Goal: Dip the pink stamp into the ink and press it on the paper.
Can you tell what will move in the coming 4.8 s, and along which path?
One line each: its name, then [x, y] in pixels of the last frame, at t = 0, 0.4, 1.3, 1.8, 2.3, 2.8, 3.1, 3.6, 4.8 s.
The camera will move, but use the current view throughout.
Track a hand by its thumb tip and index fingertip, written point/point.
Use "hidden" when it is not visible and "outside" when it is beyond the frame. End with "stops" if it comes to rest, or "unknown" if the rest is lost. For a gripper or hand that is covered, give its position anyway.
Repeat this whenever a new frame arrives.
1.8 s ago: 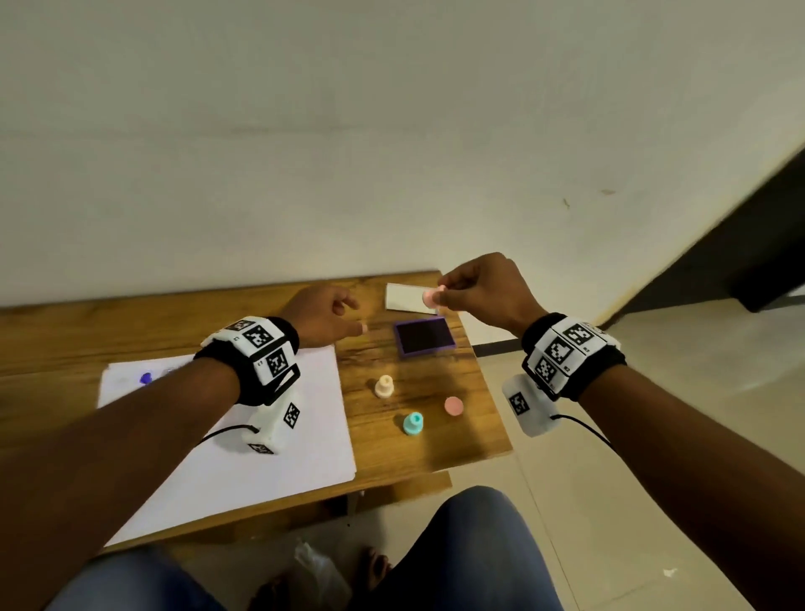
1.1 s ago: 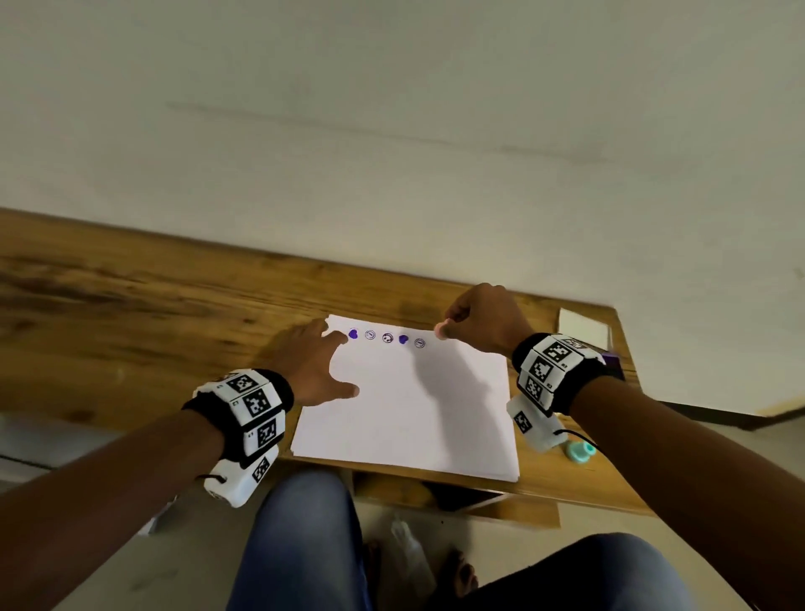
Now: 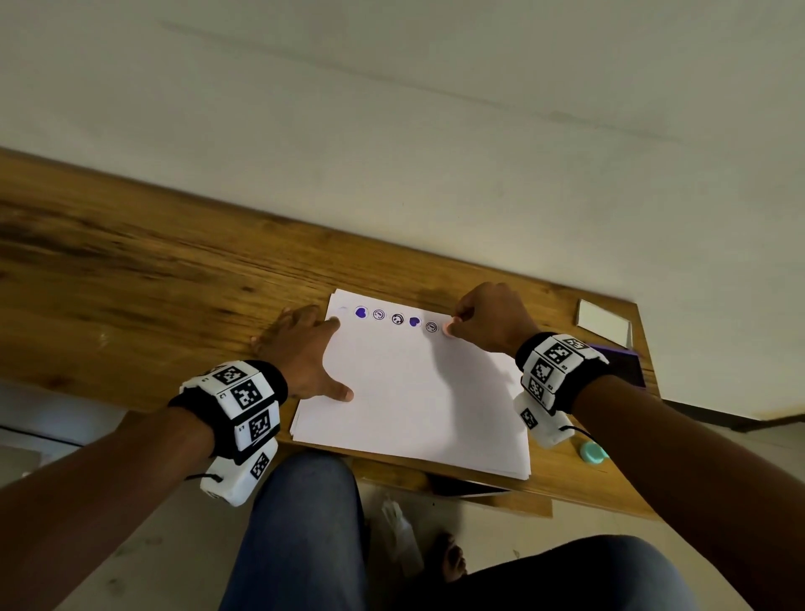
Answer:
pink stamp: [449, 326] [447, 329] [448, 328] [493, 286] [555, 300] [603, 316] [640, 329] [695, 370] [670, 459]
left hand: [353, 398]/[333, 321] [352, 397]/[333, 321] [351, 395]/[331, 319] [349, 397]/[331, 319] [350, 396]/[328, 318] [350, 390]/[330, 316] [342, 382]/[331, 313] [489, 403]/[487, 382] [639, 469]/[631, 439]
right hand: [451, 326]/[460, 329] [446, 330]/[457, 325] [446, 332]/[458, 327] [489, 286]/[500, 292] [544, 296]/[553, 296] [589, 307]/[595, 307] [633, 317]/[631, 318] [676, 361]/[682, 348] [654, 449]/[649, 444]

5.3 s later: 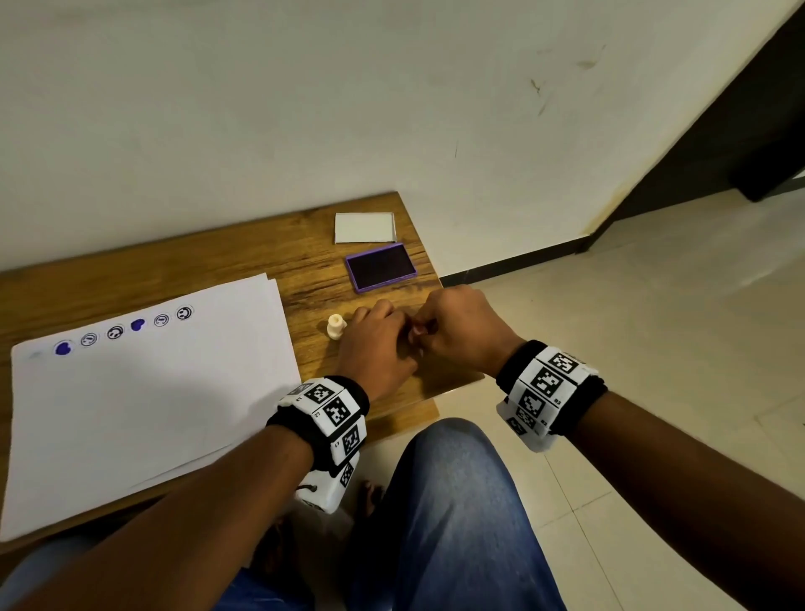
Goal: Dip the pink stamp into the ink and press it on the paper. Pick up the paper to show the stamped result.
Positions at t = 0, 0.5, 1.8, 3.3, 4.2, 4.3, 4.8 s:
stamped white paper sheet: [151, 393] [151, 393] [155, 396] [48, 302] hidden hidden hidden
left hand: [419, 353]/[410, 331] [417, 350]/[413, 324] [47, 496]/[24, 420] outside unknown
right hand: [412, 327]/[416, 336] [412, 328]/[414, 333] [253, 382]/[288, 343] [226, 294]/[230, 286] unknown

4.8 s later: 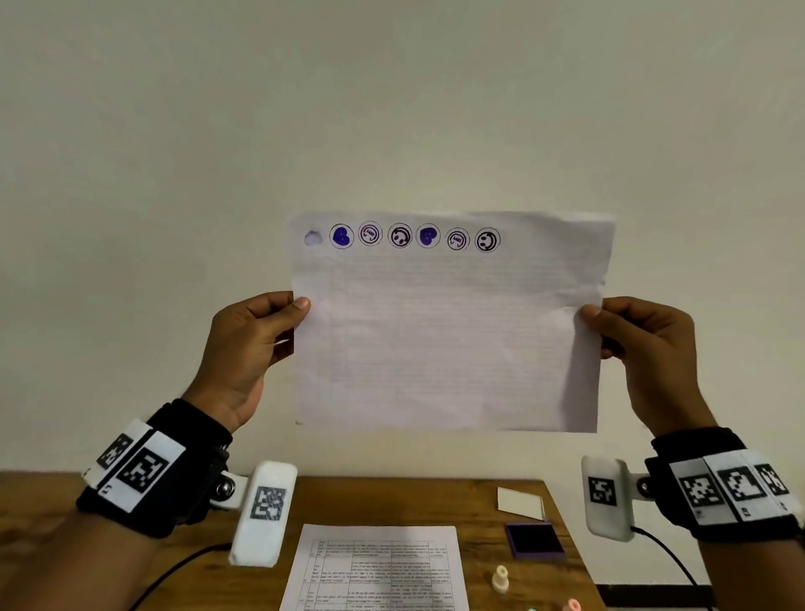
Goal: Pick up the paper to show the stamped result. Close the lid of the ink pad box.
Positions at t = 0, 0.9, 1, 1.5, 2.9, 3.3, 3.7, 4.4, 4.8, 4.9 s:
stamped white paper sheet: [449, 321] [434, 339] [434, 341] [426, 346] [378, 492] [372, 569] [373, 587] [373, 594] [379, 604] [379, 604]
left hand: [305, 303]/[307, 301] [300, 316]/[304, 315] [299, 317]/[304, 315] [299, 323]/[300, 322] [295, 467]/[293, 470] [295, 551]/[289, 550] [300, 574]/[292, 572] [303, 576]/[292, 565] [326, 537]/[319, 532] [357, 537]/[351, 525]
right hand: [585, 311]/[586, 320] [568, 330]/[569, 342] [567, 332]/[566, 342] [555, 333]/[554, 345] [461, 474]/[472, 494] [450, 542]/[462, 557] [449, 558]/[460, 570] [451, 567]/[466, 571] [493, 494]/[500, 495] [516, 488]/[518, 484]

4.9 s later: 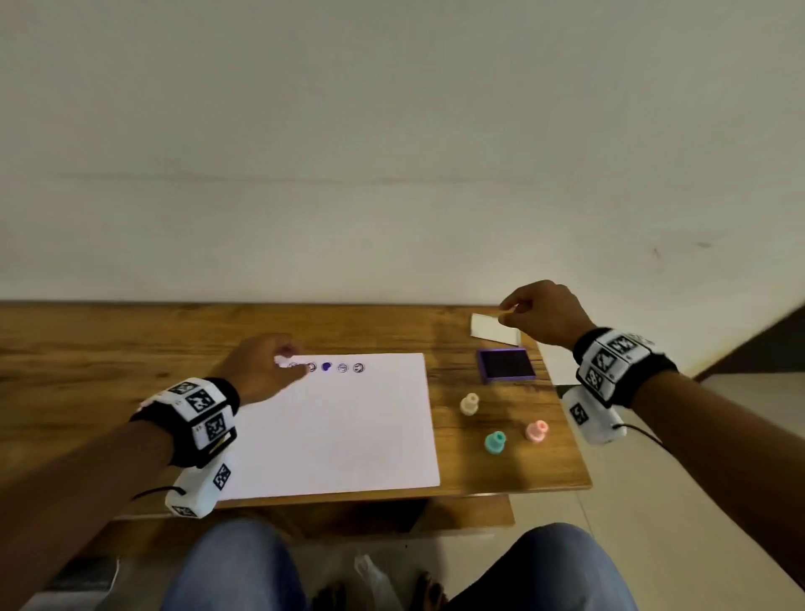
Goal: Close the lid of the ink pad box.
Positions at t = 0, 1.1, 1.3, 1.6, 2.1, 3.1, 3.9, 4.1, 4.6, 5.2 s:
white ink pad lid: [494, 330] [497, 317] [513, 332] [505, 353] [500, 359] [504, 362] stops
left hand: [307, 371]/[300, 358] [457, 393]/[456, 342] [458, 393]/[458, 343] [460, 395]/[458, 344] [460, 394]/[470, 347] [466, 381]/[467, 336] [481, 361]/[480, 350] stops
right hand: [498, 320]/[501, 315] [506, 319]/[505, 314] [525, 335]/[512, 326] [524, 359]/[506, 342] [517, 374]/[501, 348] [509, 374]/[502, 340] [522, 360]/[520, 352] [522, 361]/[520, 353] [523, 353]/[521, 352] [527, 361]/[524, 359]

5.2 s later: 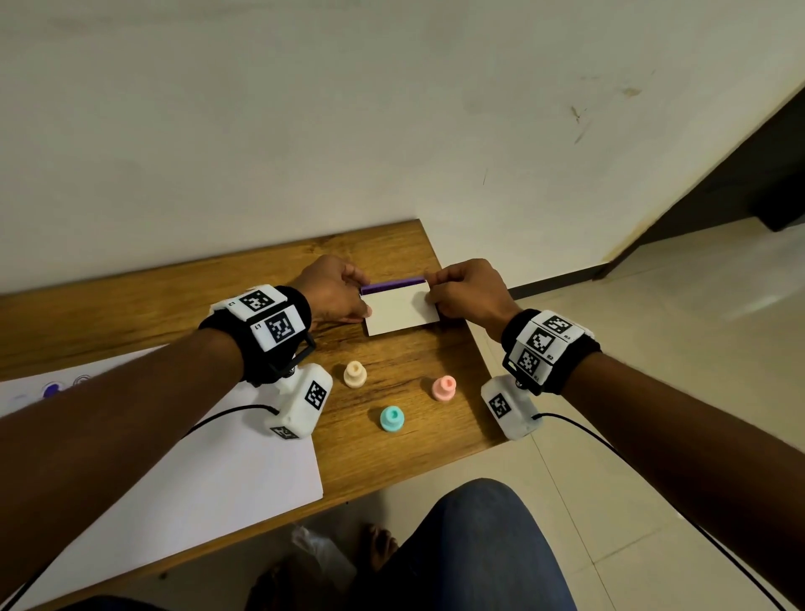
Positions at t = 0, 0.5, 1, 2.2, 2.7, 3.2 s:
white ink pad lid: [400, 309] [400, 305] [398, 304] [400, 302] [397, 299] [393, 294]
left hand: [368, 314]/[371, 285] [368, 312]/[372, 289] [371, 310]/[372, 288] [371, 305]/[372, 289] [368, 301]/[370, 284] [363, 295]/[364, 278]
right hand: [429, 293]/[425, 291] [429, 287]/[426, 289] [425, 279]/[427, 286] [420, 272]/[425, 279] stops

